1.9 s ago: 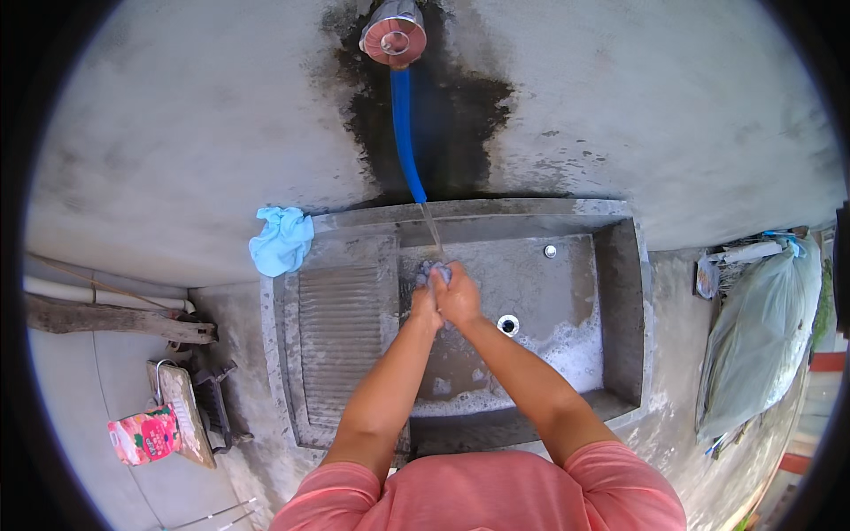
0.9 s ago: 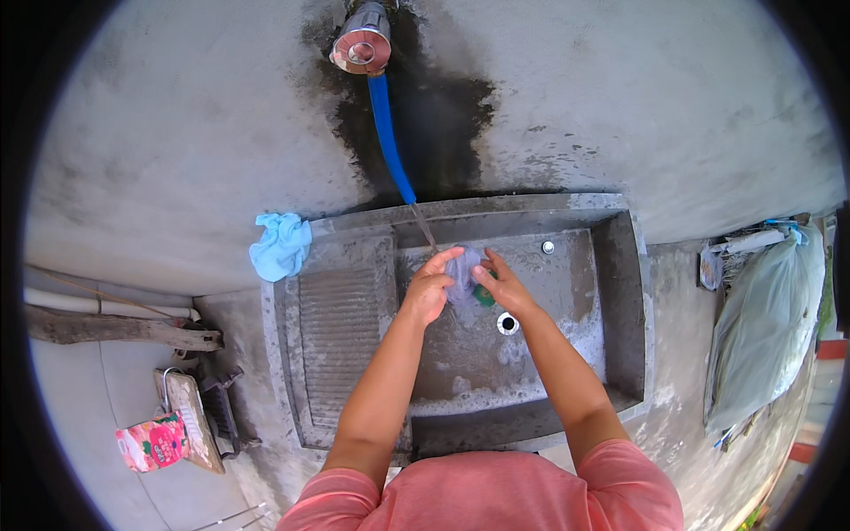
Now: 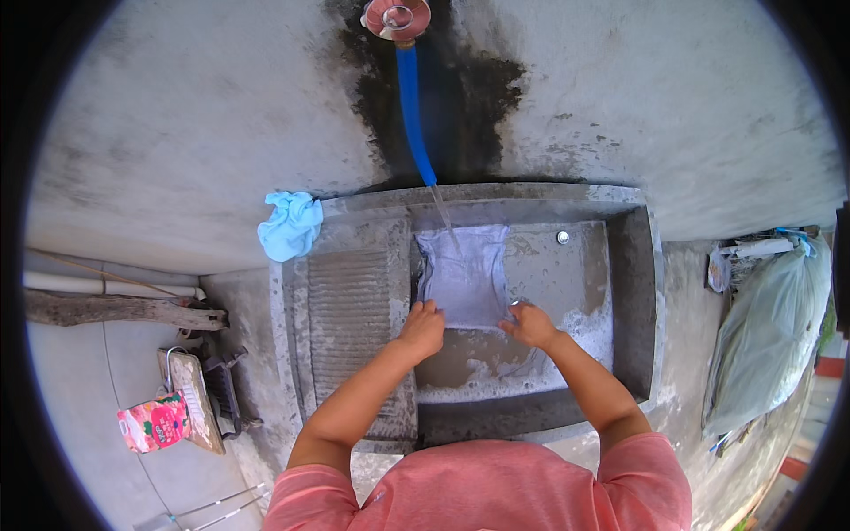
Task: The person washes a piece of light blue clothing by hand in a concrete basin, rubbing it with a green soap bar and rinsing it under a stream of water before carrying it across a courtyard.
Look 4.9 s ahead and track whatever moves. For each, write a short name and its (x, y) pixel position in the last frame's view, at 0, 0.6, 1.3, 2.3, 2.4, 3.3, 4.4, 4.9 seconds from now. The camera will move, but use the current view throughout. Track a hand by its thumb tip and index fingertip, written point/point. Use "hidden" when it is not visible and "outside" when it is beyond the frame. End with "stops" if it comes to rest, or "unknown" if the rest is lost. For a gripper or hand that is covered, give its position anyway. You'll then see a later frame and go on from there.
pale lavender-blue garment: (464, 276) (475, 241) (456, 302) (470, 293) (462, 283) (468, 291) (439, 273) (462, 282)
left hand: (434, 330)/(438, 314) (429, 257)/(429, 252) (477, 360)/(471, 337) (451, 272)/(463, 275) (434, 271)/(446, 270) (451, 266)/(466, 270) (425, 245)/(449, 250) (449, 253)/(464, 259)
right hand: (503, 325)/(513, 318) (537, 253)/(553, 253) (460, 278)/(479, 258) (478, 268)/(488, 262) (487, 263)/(496, 252) (471, 276)/(478, 271) (419, 314)/(414, 288) (470, 253)/(479, 257)

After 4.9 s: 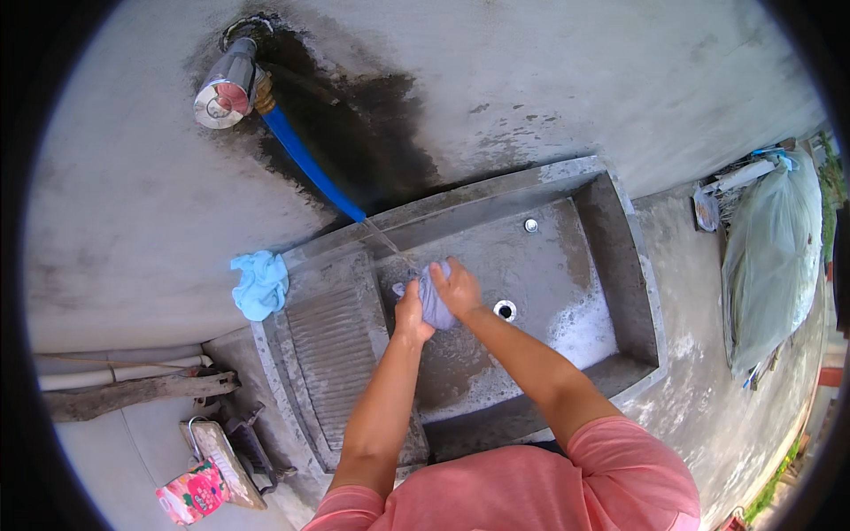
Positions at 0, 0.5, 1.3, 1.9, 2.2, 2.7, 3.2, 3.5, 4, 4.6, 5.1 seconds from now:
pale lavender-blue garment: (434, 297) (417, 296) (433, 295) (447, 299) (440, 304) (423, 298) (431, 284) (418, 289) (425, 280) (419, 295) (405, 292)
green soap bar: hidden (458, 331) (467, 300) (470, 300) (471, 301) (475, 301) hidden hidden hidden (415, 302) (424, 300)
left hand: (414, 273)/(432, 273) (405, 290)/(419, 281) (405, 284)/(420, 282) (424, 277)/(444, 276) (417, 283)/(430, 283) (412, 302)/(421, 285) (444, 299)/(441, 282) (400, 275)/(426, 275) (409, 278)/(426, 280) (382, 271)/(422, 271) (402, 277)/(416, 271)
right hand: (433, 268)/(445, 269) (422, 299)/(430, 281) (427, 261)/(432, 256) (437, 269)/(445, 271) (426, 275)/(437, 269) (460, 263)/(463, 257) (433, 267)/(437, 270) (410, 316)/(419, 293) (423, 282)/(433, 267) (421, 291)/(423, 275) (408, 312)/(406, 291)

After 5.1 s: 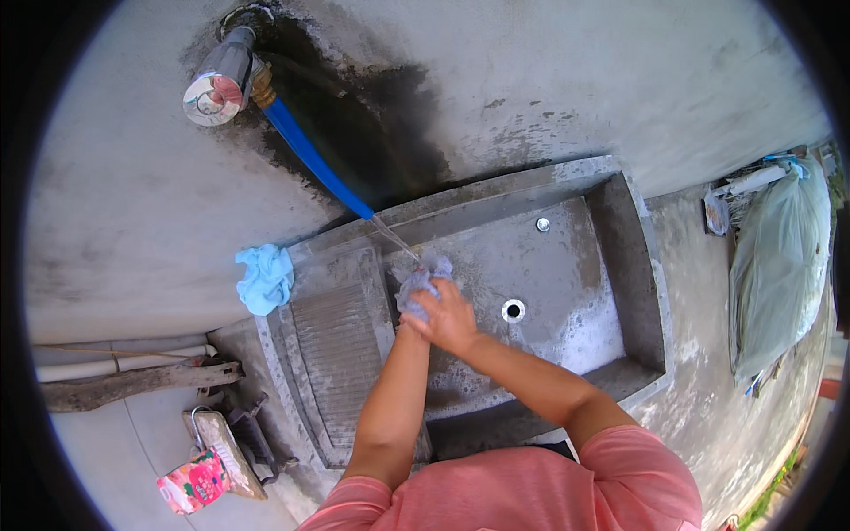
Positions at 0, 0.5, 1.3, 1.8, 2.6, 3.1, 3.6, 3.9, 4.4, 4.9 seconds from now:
pale lavender-blue garment: (421, 285) (443, 281) (466, 271) (463, 272) (463, 273) (461, 274) (463, 260) (449, 265) (458, 305) (446, 284)
left hand: (418, 270)/(433, 265) (424, 269)/(433, 269) (448, 318)/(443, 292) (488, 494)/(474, 500) (486, 483)/(472, 485) (479, 489)/(460, 491) (445, 309)/(433, 288) (414, 307)/(416, 318) (442, 285)/(459, 282) (430, 287)/(424, 282)
right hand: (422, 306)/(422, 284) (454, 258)/(461, 254) (443, 295)/(445, 282) (445, 298)/(445, 288) (445, 304)/(444, 296) (443, 307)/(442, 301) (449, 280)/(461, 258) (442, 289)/(441, 269) (454, 287)/(459, 276) (480, 265)/(486, 260)

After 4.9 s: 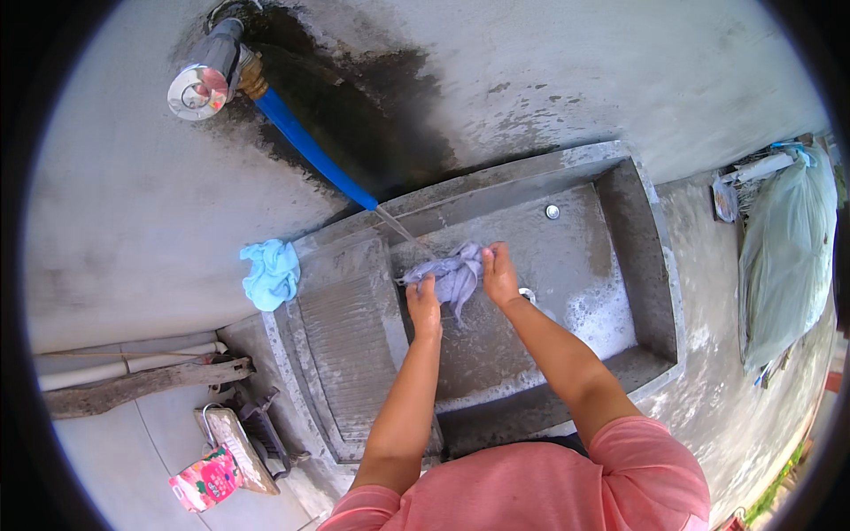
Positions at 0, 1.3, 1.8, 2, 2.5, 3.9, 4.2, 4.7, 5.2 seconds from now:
pale lavender-blue garment: (452, 276) (434, 300) (472, 275) (478, 278) (532, 227) (475, 274) (463, 279) (431, 309) (456, 292)
green soap bar: (449, 283) (449, 283) (449, 283) (449, 283) (449, 283) (457, 332) (462, 337) stops
left hand: (435, 280)/(430, 274) (437, 272)/(453, 279) (437, 301)/(422, 285) (463, 296)/(443, 261) (446, 262)/(446, 260) (456, 337)/(435, 321) (442, 320)/(419, 314) (420, 282)/(441, 276) (434, 286)/(441, 283)
right hand: (486, 255)/(492, 250) (439, 312)/(443, 293) (526, 229)/(530, 238) (496, 239)/(497, 251) (629, 130)/(616, 166) (463, 298)/(464, 270) (467, 288)/(466, 268) (425, 354)/(415, 331) (470, 263)/(476, 250)

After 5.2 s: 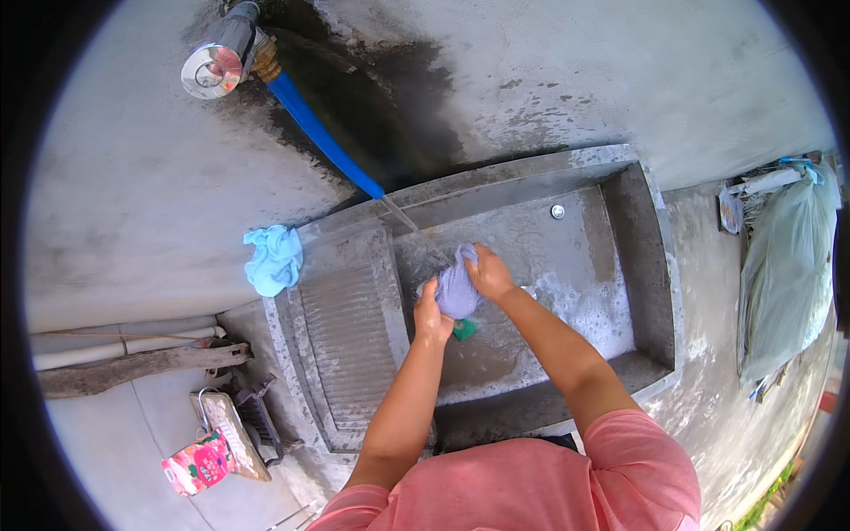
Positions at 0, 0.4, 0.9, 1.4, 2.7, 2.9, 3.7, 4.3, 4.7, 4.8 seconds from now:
pale lavender-blue garment: (457, 285) (446, 293) (434, 298) (462, 267) (444, 270) (457, 269) (452, 268) (458, 290) (464, 279) (474, 276)
left hand: (435, 279)/(442, 276) (437, 305)/(418, 304) (422, 277)/(436, 277) (437, 280)/(422, 273) (429, 264)/(452, 261) (443, 258)/(460, 257) (435, 252)/(456, 254) (449, 269)/(446, 269) (448, 299)/(435, 300) (445, 296)/(432, 299)
right hand: (472, 257)/(479, 245) (461, 284)/(463, 271) (427, 329)/(425, 311) (493, 254)/(503, 245) (432, 279)/(435, 264) (450, 258)/(455, 249) (449, 247)/(451, 233) (456, 261)/(452, 268) (479, 257)/(477, 238) (491, 255)/(487, 235)

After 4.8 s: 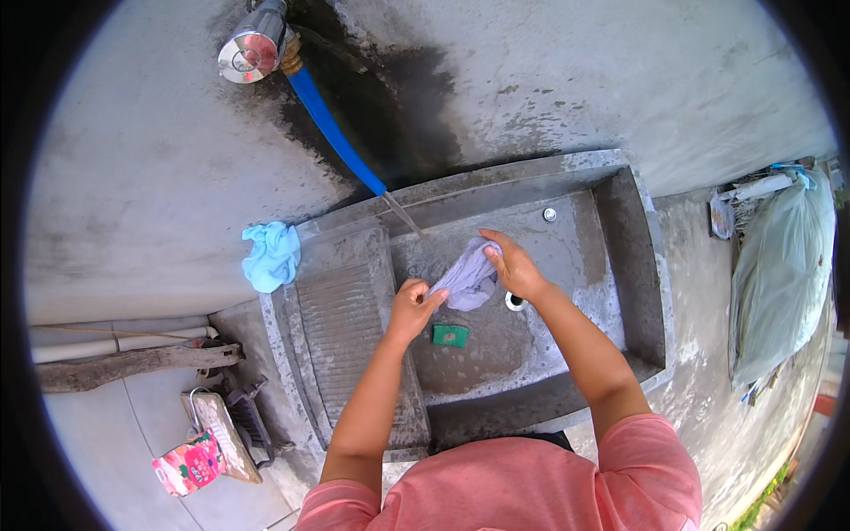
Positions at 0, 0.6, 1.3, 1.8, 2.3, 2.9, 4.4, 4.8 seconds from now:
pale lavender-blue garment: (467, 276) (449, 329) (472, 247) (468, 263) (474, 286) (460, 268) stops
left hand: (439, 296)/(426, 299) (439, 322)/(436, 308) (457, 282)/(451, 271) (448, 306)/(445, 296) (428, 278)/(430, 259) (452, 315)/(439, 296) (435, 262)/(455, 259) (432, 256)/(449, 254)
right hand: (485, 256)/(481, 237) (490, 326)/(488, 316) (505, 273)/(507, 267) (487, 316)/(483, 311) (508, 253)/(512, 242) (446, 276)/(438, 262) (449, 263)/(454, 255) (479, 240)/(480, 235)

